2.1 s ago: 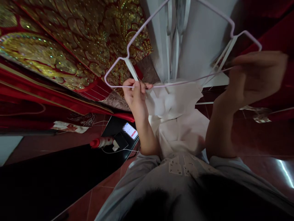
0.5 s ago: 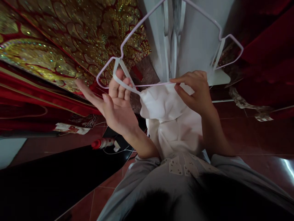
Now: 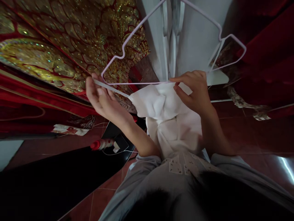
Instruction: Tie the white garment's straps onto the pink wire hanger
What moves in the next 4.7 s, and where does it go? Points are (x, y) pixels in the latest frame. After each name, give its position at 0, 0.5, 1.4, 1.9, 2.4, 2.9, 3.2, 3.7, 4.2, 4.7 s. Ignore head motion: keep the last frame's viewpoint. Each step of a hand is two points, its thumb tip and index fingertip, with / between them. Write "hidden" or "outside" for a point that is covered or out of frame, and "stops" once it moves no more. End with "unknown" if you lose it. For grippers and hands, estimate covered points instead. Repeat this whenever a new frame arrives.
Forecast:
pink wire hanger: (170, 82) (161, 84) (165, 84) (166, 84) (168, 83) (171, 83) (167, 84) (169, 82) (171, 82) (174, 83)
left hand: (95, 92)/(88, 81) (139, 80)/(138, 80) (143, 76)/(140, 83) (143, 77)/(141, 83) (145, 78)/(142, 83) (146, 78)/(144, 83) (147, 80)/(142, 83) (112, 92)/(100, 93) (101, 63)/(90, 68) (138, 77)/(125, 54)
right hand: (175, 86)/(169, 83) (171, 91)/(164, 83) (213, 68)/(220, 56) unknown

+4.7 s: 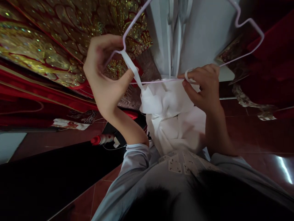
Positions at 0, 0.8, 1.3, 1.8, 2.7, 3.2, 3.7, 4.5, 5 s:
pink wire hanger: (177, 79) (171, 77) (176, 77) (177, 78) (178, 76) (181, 76) (176, 77) (176, 79) (180, 79)
left hand: (139, 71)/(125, 44) (132, 78)/(132, 80) (130, 77)/(130, 82) (132, 78)/(134, 82) (146, 90)/(151, 88) (92, 84)/(93, 71) (147, 78)/(147, 79) (142, 79)/(140, 81) (143, 76)/(140, 82)
right hand: (182, 82)/(176, 81) (185, 79)/(175, 73) (272, 48)/(278, 38) (218, 48)/(245, 14) (180, 84)/(174, 84) (183, 84)/(177, 84) (193, 80)/(186, 79) (228, 64)/(235, 33) unknown

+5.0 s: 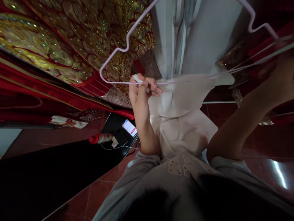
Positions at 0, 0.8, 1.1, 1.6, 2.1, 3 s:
pink wire hanger: (183, 80) (184, 78) (189, 77) (188, 79) (194, 78) (199, 77)
left hand: (146, 76)/(143, 82) (152, 77)/(146, 82) (152, 83)/(152, 83) (117, 87)/(110, 80) (128, 64)/(126, 64) (135, 59)/(127, 55)

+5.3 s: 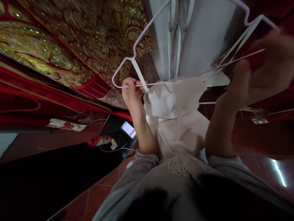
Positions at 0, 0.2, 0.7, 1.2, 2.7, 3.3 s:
pink wire hanger: (189, 77) (187, 77) (185, 77) (182, 78) (178, 77) (179, 78)
left hand: (127, 77)/(133, 83) (126, 77)/(133, 83) (137, 83)/(142, 84) (103, 73)/(118, 63) (131, 77)/(134, 84) (129, 76)/(133, 85)
right hand: (236, 56)/(241, 39) (191, 82)/(186, 74) (177, 85)/(172, 81) (175, 88)/(170, 82) unknown

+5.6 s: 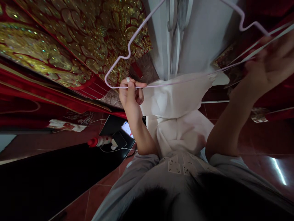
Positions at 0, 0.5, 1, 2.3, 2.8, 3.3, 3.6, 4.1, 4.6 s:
pink wire hanger: (184, 80) (190, 80) (192, 79) (189, 78) (190, 78) (188, 79) (179, 80) stops
left hand: (130, 75)/(132, 85) (131, 75)/(134, 84) (133, 77)/(135, 86) (110, 94)/(104, 89) (126, 68)/(120, 63) (120, 70)/(116, 69) (122, 74)/(123, 80) (122, 81)/(119, 82) (123, 81)/(120, 83)

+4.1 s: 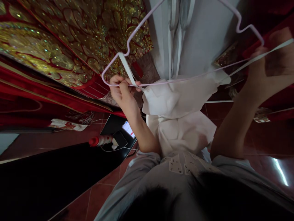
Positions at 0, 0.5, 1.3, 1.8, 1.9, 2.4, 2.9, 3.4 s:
pink wire hanger: (180, 79) (182, 80) (184, 81) (189, 79) (189, 78) (182, 80) stops
white strappy garment: (177, 114) (177, 114) (177, 115) (176, 116) (176, 116) (175, 116) (173, 117) (172, 117)
left hand: (123, 81)/(120, 81) (124, 80)/(120, 83) (123, 83)/(122, 83) (125, 84)/(124, 84) (126, 84)/(124, 84) (128, 83)/(124, 84) (128, 87)/(139, 90) (93, 89)/(95, 78)
right hand: (249, 55)/(277, 34) (225, 67)/(256, 29) (225, 49)/(244, 10) (180, 101)/(174, 98) (181, 103)/(177, 100) (178, 87)/(173, 81) (177, 85)/(171, 82) (176, 87)/(170, 81)

